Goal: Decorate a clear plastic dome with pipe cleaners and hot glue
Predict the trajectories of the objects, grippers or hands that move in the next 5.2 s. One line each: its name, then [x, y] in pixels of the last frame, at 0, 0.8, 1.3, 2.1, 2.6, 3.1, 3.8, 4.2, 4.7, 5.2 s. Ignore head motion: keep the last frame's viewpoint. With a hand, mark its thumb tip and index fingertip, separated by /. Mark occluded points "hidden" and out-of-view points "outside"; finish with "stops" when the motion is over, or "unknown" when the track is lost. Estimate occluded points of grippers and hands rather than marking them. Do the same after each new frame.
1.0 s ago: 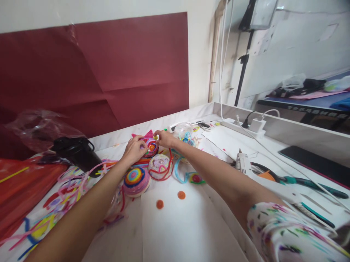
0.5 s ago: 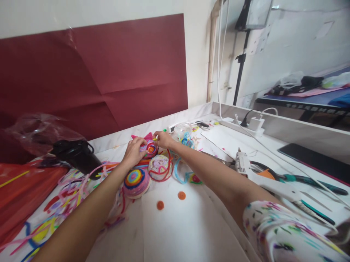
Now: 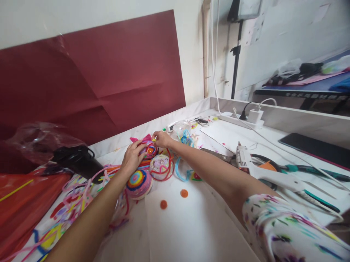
red pipe cleaner: [170, 161] [170, 161] [170, 161] [170, 161] [170, 161] [172, 162] [201, 180] [214, 201] [213, 202] [211, 203]
left hand: [146, 152]/[148, 146] [145, 152]/[148, 148] [146, 151]/[148, 148] [145, 152]/[148, 148] [144, 152]/[148, 147] [144, 152]/[148, 145] [157, 173]/[159, 161] [180, 193]/[179, 185] [176, 189]/[180, 187] unknown
right hand: [154, 144]/[152, 140] [157, 146]/[156, 142] [158, 146]/[157, 146] [156, 148]/[157, 145] [157, 151]/[159, 148] [157, 146]/[159, 145] [184, 162]/[185, 162] [204, 191]/[204, 193] [206, 192]/[204, 194] [203, 192]/[200, 192]

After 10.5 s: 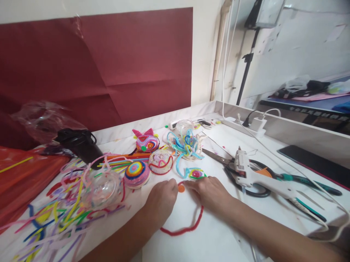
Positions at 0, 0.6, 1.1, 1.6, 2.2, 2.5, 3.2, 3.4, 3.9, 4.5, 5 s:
red pipe cleaner: [202, 208] [201, 208] [199, 206] [199, 207] [200, 197] [199, 201] [199, 200] [199, 200] [199, 197] [207, 200] [207, 200]
left hand: [172, 186]/[173, 196] [173, 187]/[175, 193] [174, 188]/[176, 194] [191, 218]/[179, 197] [189, 220]/[179, 199] [190, 226]/[179, 200] [189, 222]/[179, 198] [188, 223]/[180, 197] [188, 217]/[180, 196] [178, 200]/[179, 193] [174, 187]/[177, 191]
right hand: [196, 189]/[185, 187] [193, 187]/[186, 185] [195, 188]/[190, 188] [195, 190]/[190, 189] [199, 188]/[190, 188] [195, 188]/[191, 190] [195, 186]/[194, 190] [195, 186]/[193, 189] [195, 184]/[195, 184] [198, 183]/[197, 183] [198, 181]/[193, 182]

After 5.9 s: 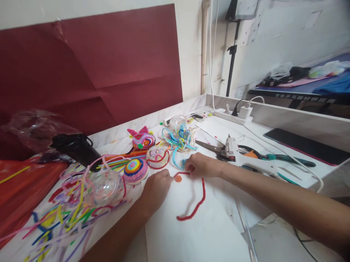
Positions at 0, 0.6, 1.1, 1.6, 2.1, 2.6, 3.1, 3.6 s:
red pipe cleaner: [203, 185] [208, 186] [208, 190] [207, 190] [208, 193] [209, 198] [207, 192] [207, 194]
right hand: [195, 174]/[188, 176] [195, 172]/[192, 172] [195, 175]/[191, 175] [195, 175]/[191, 175] [192, 174]/[181, 171] [190, 175]/[185, 176] [189, 172]/[184, 174] [187, 172]/[183, 173]

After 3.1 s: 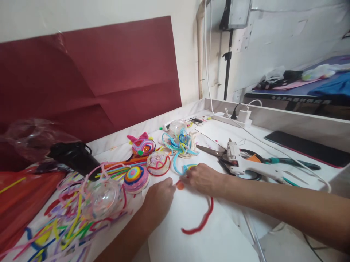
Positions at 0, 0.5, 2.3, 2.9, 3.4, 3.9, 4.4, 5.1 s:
red pipe cleaner: [212, 200] [212, 202] [186, 190] [197, 190] [202, 191] [200, 189] [199, 188] [197, 186]
left hand: [170, 189]/[171, 197] [171, 188]/[171, 196] [175, 190]/[174, 196] [173, 188]/[171, 195] [185, 197]/[175, 194] [189, 211]/[176, 192] [176, 193]/[175, 195] [170, 188]/[173, 193]
right hand: [192, 179]/[187, 182] [190, 179]/[186, 180] [181, 179]/[180, 176] [191, 179]/[189, 180] [192, 177]/[189, 179] [196, 176]/[191, 178] [209, 180]/[199, 183] [229, 197]/[220, 200]

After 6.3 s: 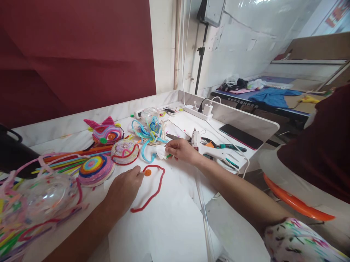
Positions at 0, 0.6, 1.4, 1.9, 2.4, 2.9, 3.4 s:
right hand: [167, 149]/[165, 152] [197, 156]/[189, 157] [212, 158]/[201, 156] [219, 154]/[210, 150] [216, 154]/[208, 150] [214, 150]/[209, 148] unknown

